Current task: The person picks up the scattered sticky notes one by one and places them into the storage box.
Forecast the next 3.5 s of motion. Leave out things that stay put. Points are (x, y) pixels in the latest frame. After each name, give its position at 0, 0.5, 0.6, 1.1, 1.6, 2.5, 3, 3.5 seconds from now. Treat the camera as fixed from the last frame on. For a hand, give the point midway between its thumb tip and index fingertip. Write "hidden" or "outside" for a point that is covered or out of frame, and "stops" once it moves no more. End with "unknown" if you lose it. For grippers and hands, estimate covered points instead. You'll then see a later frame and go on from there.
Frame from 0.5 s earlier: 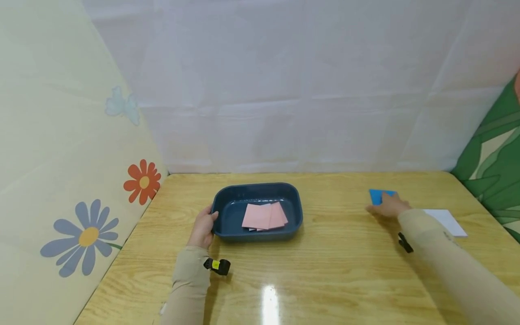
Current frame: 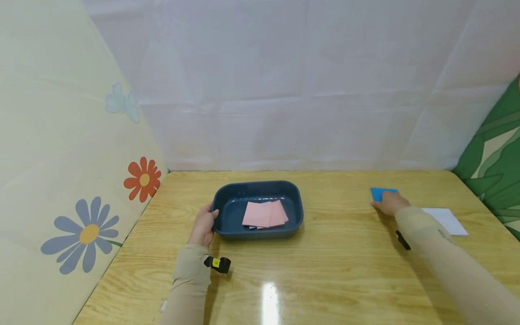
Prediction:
blue sticky note pad: (387, 199) (386, 199) (386, 199) (386, 199) (385, 200) (381, 197) (374, 194) hidden

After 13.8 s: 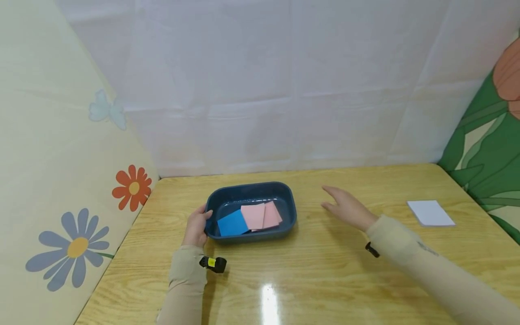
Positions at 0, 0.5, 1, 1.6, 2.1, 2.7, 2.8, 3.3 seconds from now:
right hand: (326, 195) (332, 199) (339, 200) (348, 203) (354, 206) (363, 208) (366, 209) (375, 210)

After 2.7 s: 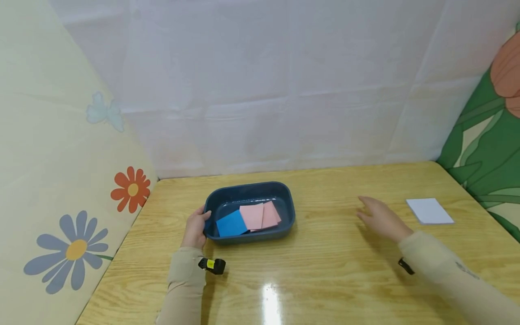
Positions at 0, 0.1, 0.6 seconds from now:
right hand: (362, 207) (365, 208) (373, 208)

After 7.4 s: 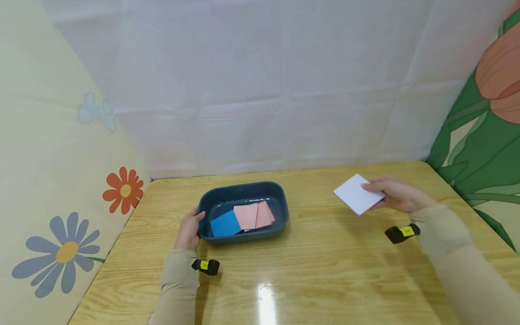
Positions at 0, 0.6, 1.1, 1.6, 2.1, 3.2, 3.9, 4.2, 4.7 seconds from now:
white sticky note pad: (359, 194) (348, 192) (342, 193) (335, 192) (329, 191) (307, 188) (294, 188) (287, 187) (276, 187)
right hand: (363, 188) (352, 187) (346, 187) (339, 186) (333, 186) (311, 182) (298, 183) (291, 181) (281, 181)

